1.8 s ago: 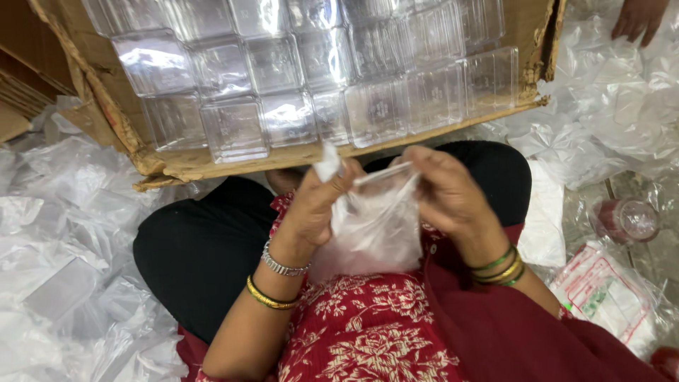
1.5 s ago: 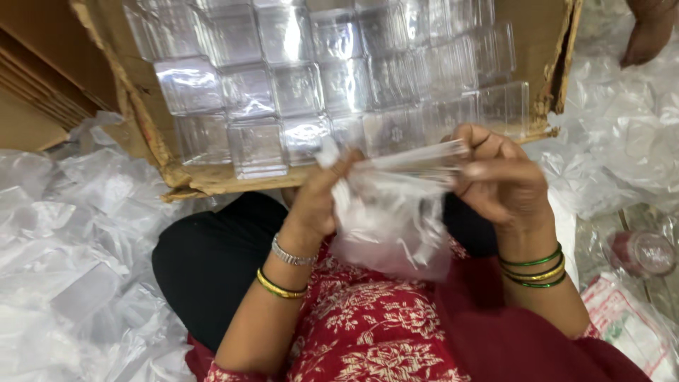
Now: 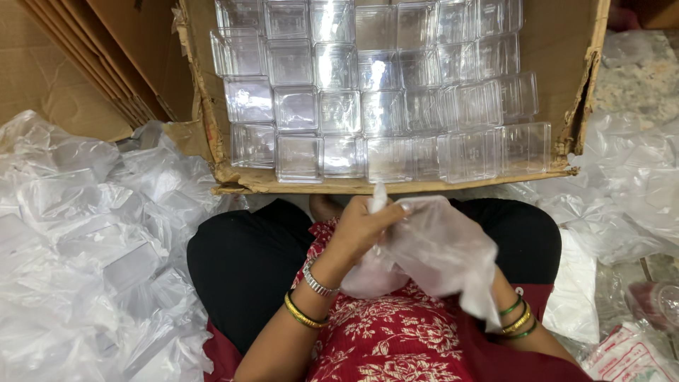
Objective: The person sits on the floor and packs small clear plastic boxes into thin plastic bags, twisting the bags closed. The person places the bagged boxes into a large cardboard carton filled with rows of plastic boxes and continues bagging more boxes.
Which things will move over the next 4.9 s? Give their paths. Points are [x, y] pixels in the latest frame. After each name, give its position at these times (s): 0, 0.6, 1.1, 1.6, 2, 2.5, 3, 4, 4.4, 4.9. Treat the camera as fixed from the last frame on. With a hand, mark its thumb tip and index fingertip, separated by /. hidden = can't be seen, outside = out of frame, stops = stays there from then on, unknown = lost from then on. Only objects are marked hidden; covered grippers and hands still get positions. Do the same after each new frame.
bunch of thin plastic bags: [373, 260] [376, 250] [255, 225] [47, 181] [385, 221] [390, 229] [413, 225] [413, 222] [408, 205] [409, 207]
thin plastic bag: [446, 249] [635, 257] hidden hidden hidden hidden hidden hidden hidden hidden
small clear plastic box: [430, 231] [636, 262] hidden hidden hidden hidden hidden hidden hidden hidden
thin plastic bag: hidden hidden hidden hidden [412, 221] [422, 221] [456, 176] [429, 157] [436, 146] [425, 144]
left hand: [403, 207]/[400, 220] [371, 208]/[374, 207] unknown
right hand: [440, 216]/[409, 207] [653, 255]/[665, 262] [630, 230]/outside [538, 185]/[544, 177] [425, 211]/[424, 202] [445, 206]/[439, 215] [493, 156]/[505, 140] [467, 133]/[460, 128] [463, 128]/[461, 126] [455, 124]/[454, 117]

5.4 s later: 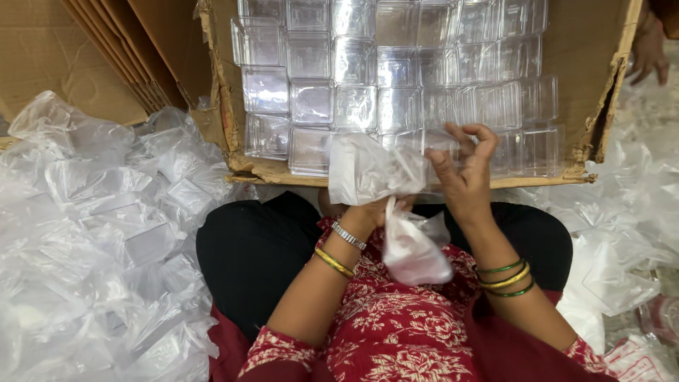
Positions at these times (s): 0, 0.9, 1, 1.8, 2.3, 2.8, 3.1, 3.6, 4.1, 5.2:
bunch of thin plastic bags: [414, 249] [399, 249] [392, 244] [392, 250] [26, 215] [390, 254] [389, 256] [389, 210] [390, 225] [405, 249]
thin plastic bag: [371, 170] [371, 205] [373, 203] [365, 203] [22, 194] [372, 189] [400, 203] [429, 161] [439, 166] [569, 235]
small clear plastic box: [437, 154] [422, 179] [419, 179] [422, 182] [413, 159] [419, 160] [422, 160] [427, 161] [433, 166] [571, 237]
left hand: [405, 164]/[413, 161] [393, 196]/[401, 183] [393, 202]/[401, 190] [393, 205]/[399, 197] [44, 207]/[23, 212] [364, 184]/[369, 183] [392, 183]/[399, 186] [401, 143]/[397, 145] [397, 151]/[400, 165] [434, 228]/[419, 220]
right hand: [435, 152]/[460, 129] [427, 208]/[453, 141] [425, 207]/[448, 140] [406, 211]/[415, 153] [403, 177]/[440, 130] [465, 167]/[406, 171] [467, 186]/[448, 176] [461, 150]/[453, 128] [467, 154]/[457, 142] [598, 236]/[586, 215]

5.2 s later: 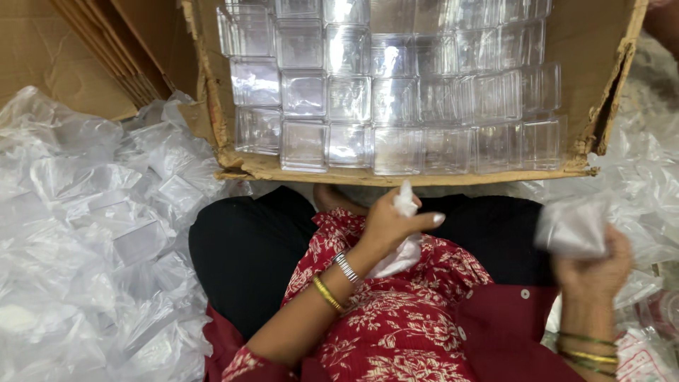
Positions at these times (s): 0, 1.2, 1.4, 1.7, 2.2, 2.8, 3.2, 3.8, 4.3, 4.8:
bunch of thin plastic bags: [401, 244] [364, 218] [367, 219] [363, 213] [373, 224] [377, 222] [387, 225] [376, 209] [380, 227] [348, 214]
small clear plastic box: hidden [494, 113] [417, 143] [404, 162] [399, 147] [399, 147] [399, 147] [412, 149] [432, 170] [415, 266]
thin plastic bag: hidden hidden hidden hidden [391, 214] [404, 210] [413, 189] [394, 123] [427, 149] [414, 263]
left hand: [431, 222]/[416, 214] [380, 204]/[375, 190] [374, 194]/[369, 181] [372, 186]/[362, 168] [383, 191]/[381, 184] [376, 180]/[383, 183] [384, 173]/[378, 172] [383, 144]/[383, 137] [403, 158]/[401, 171] [416, 174]/[404, 179]
right hand: [604, 229]/[592, 207] [467, 98]/[509, 78] [403, 153]/[445, 106] [389, 187]/[404, 165] [395, 204]/[396, 192] [426, 185]/[419, 193] [455, 164]/[461, 154] [445, 132]/[439, 117] [463, 153]/[440, 144] [450, 241]/[411, 232]

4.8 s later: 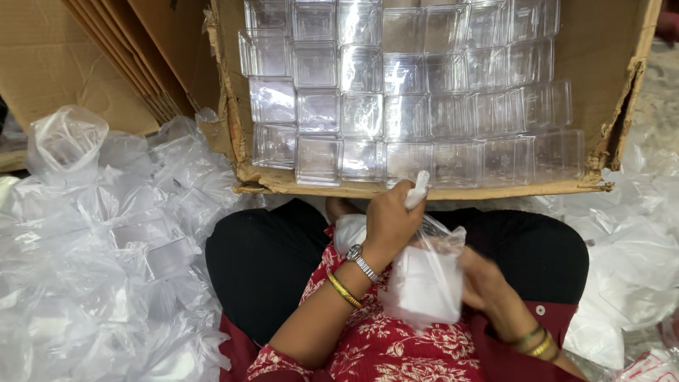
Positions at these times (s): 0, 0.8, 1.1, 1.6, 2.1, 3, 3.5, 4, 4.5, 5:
bunch of thin plastic bags: [361, 228] [405, 219] [405, 215] [384, 213] [370, 226] [390, 237] [392, 238] [427, 249] [413, 215] [428, 247]
thin plastic bag: [426, 278] [671, 202] hidden hidden hidden hidden hidden hidden hidden hidden
small clear plastic box: [557, 156] [557, 156] [553, 156] [542, 152] [530, 125] [454, 167] [454, 167] [454, 167] [455, 171] [480, 207]
thin plastic bag: hidden hidden hidden hidden hidden [409, 216] [423, 232] [469, 206] [457, 193] [498, 231]
left hand: [428, 190]/[416, 195] [420, 203]/[417, 199] [424, 205]/[415, 201] [404, 208]/[400, 209] [384, 200]/[383, 196] [390, 207]/[385, 195] [405, 208]/[400, 206] [436, 186]/[431, 181] [429, 150]/[415, 148] [454, 188]/[451, 197]
right hand: [462, 257]/[422, 247] [645, 183]/outside [498, 160]/[529, 130] [512, 166]/[528, 125] [530, 130]/[555, 101] [428, 214]/[428, 203] [459, 212]/[453, 212] [528, 178]/[526, 173] [479, 165]/[473, 147] [488, 210]/[486, 184]

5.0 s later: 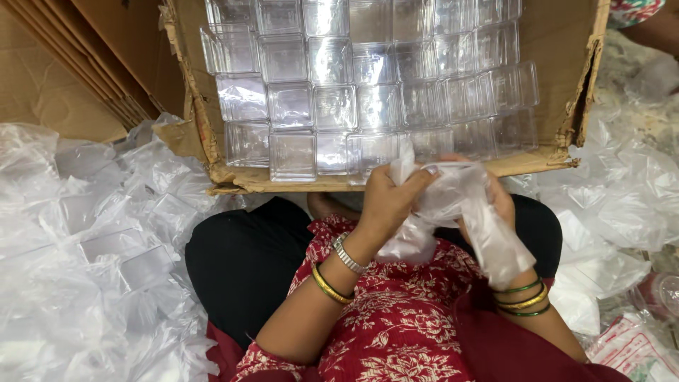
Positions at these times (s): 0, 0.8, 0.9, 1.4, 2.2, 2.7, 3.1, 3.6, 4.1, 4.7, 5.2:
bunch of thin plastic bags: [406, 233] [425, 237] [429, 230] [433, 232] [361, 227] [362, 232] [359, 247] [350, 209] [364, 229] [388, 229] [397, 228]
small clear plastic box: [454, 191] [575, 213] [604, 212] [606, 183] hidden hidden hidden hidden hidden hidden hidden
thin plastic bag: [472, 212] [576, 208] [604, 207] [607, 180] hidden hidden hidden hidden hidden hidden hidden
thin plastic bag: hidden hidden hidden hidden [385, 220] [382, 219] [399, 207] [361, 169] [390, 208] [561, 183] [591, 184]
small clear plastic box: [373, 157] [373, 157] [373, 157] [373, 157] [373, 157] [373, 157] [373, 157] [366, 159] [391, 181] [564, 194] [590, 189]
left hand: [428, 174]/[426, 183] [445, 224]/[435, 197] [442, 220]/[436, 208] [451, 230]/[447, 222] [368, 204]/[364, 196] [353, 194]/[357, 198] [346, 195]/[350, 196] [339, 146]/[334, 149] [358, 174]/[369, 177] [400, 206]/[394, 190] [408, 211]/[409, 207]
right hand: [462, 193]/[459, 168] [600, 221]/[605, 215] [635, 231]/[644, 230] [616, 188]/[643, 186] [418, 204]/[411, 199] [408, 202]/[401, 214] [468, 163]/[459, 170] [385, 150]/[383, 134] [421, 164]/[395, 157] [601, 209]/[589, 196] [575, 181]/[599, 195]

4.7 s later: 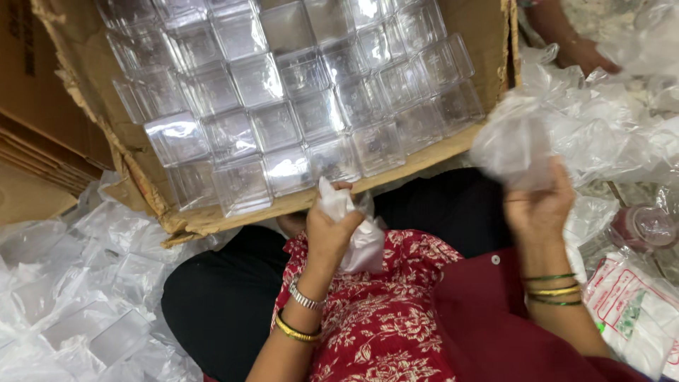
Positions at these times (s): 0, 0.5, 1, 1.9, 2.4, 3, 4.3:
bunch of thin plastic bags: [355, 233] [366, 229] [364, 231] [371, 223] [369, 258] [346, 212] [379, 232]
thin plastic bag: [515, 143] [548, 134] hidden hidden hidden hidden hidden
small clear plastic box: [520, 154] [548, 139] hidden hidden hidden hidden hidden
thin plastic bag: hidden hidden [377, 225] [392, 211] [405, 203] [368, 150] [492, 183]
small clear plastic box: [378, 146] [378, 146] [378, 146] [378, 146] [378, 146] [373, 149] [496, 191]
left hand: [361, 207]/[352, 193] [372, 210]/[374, 204] [363, 200]/[360, 197] [376, 193]/[373, 193] [371, 192]/[372, 190] [354, 157]/[342, 145] [402, 186]/[384, 180]
right hand: [556, 161]/[543, 150] [532, 135]/[559, 143] [376, 212]/[377, 199] [408, 184]/[403, 187] [446, 146]/[441, 156] [398, 136]/[385, 122] [526, 184]/[510, 170]

